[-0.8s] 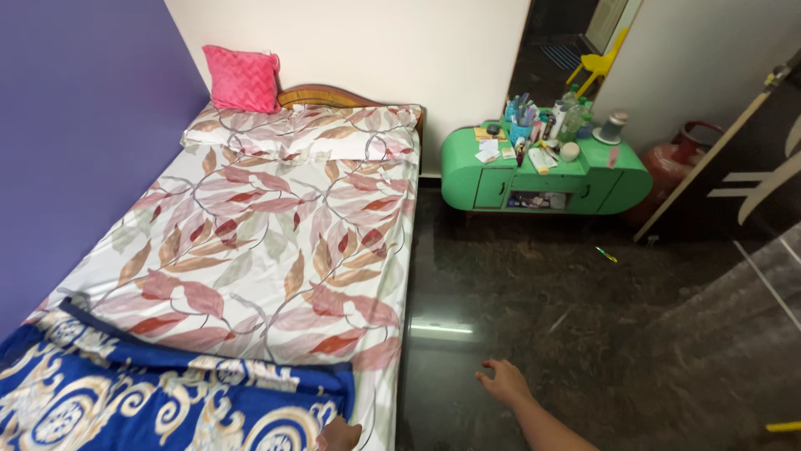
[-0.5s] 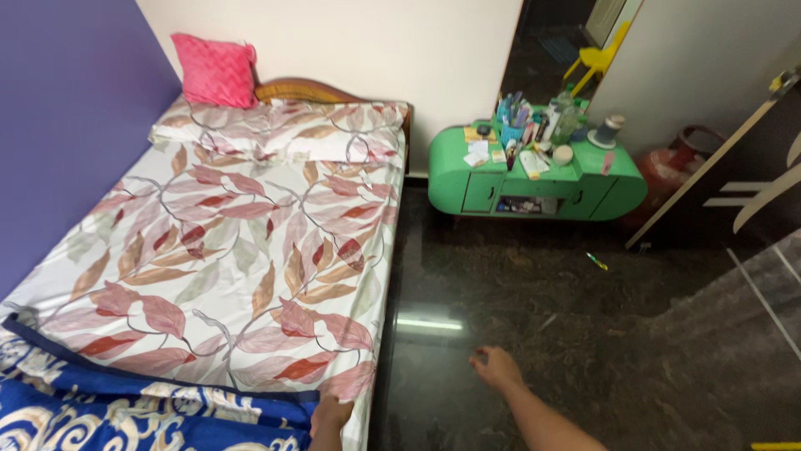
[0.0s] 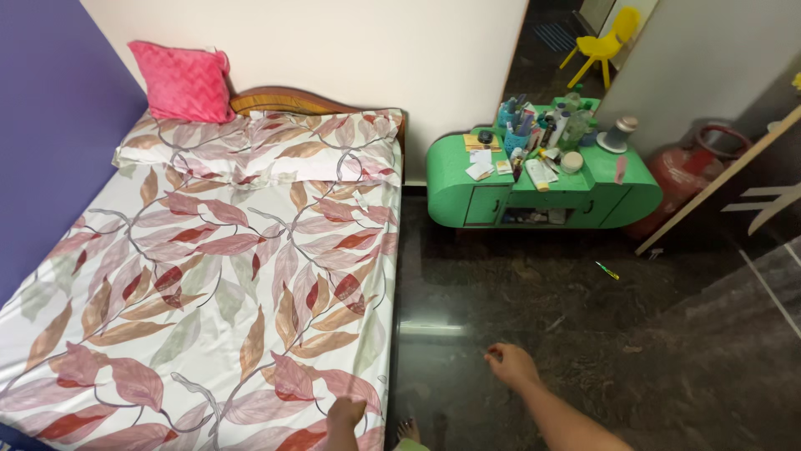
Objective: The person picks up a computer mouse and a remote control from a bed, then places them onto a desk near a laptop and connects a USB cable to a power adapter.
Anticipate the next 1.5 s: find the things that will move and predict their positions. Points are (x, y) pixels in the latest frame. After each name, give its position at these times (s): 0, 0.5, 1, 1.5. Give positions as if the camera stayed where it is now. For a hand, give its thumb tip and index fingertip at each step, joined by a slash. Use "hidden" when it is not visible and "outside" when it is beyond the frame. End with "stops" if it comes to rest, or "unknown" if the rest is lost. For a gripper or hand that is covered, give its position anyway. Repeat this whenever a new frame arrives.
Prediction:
left hand: (367, 397)/(351, 395) (355, 338)/(346, 343) (354, 302)/(341, 305) (370, 236)/(357, 242)
right hand: (487, 356)/(491, 349) (462, 296)/(466, 293) (453, 261)/(458, 259) (436, 201)/(438, 196)

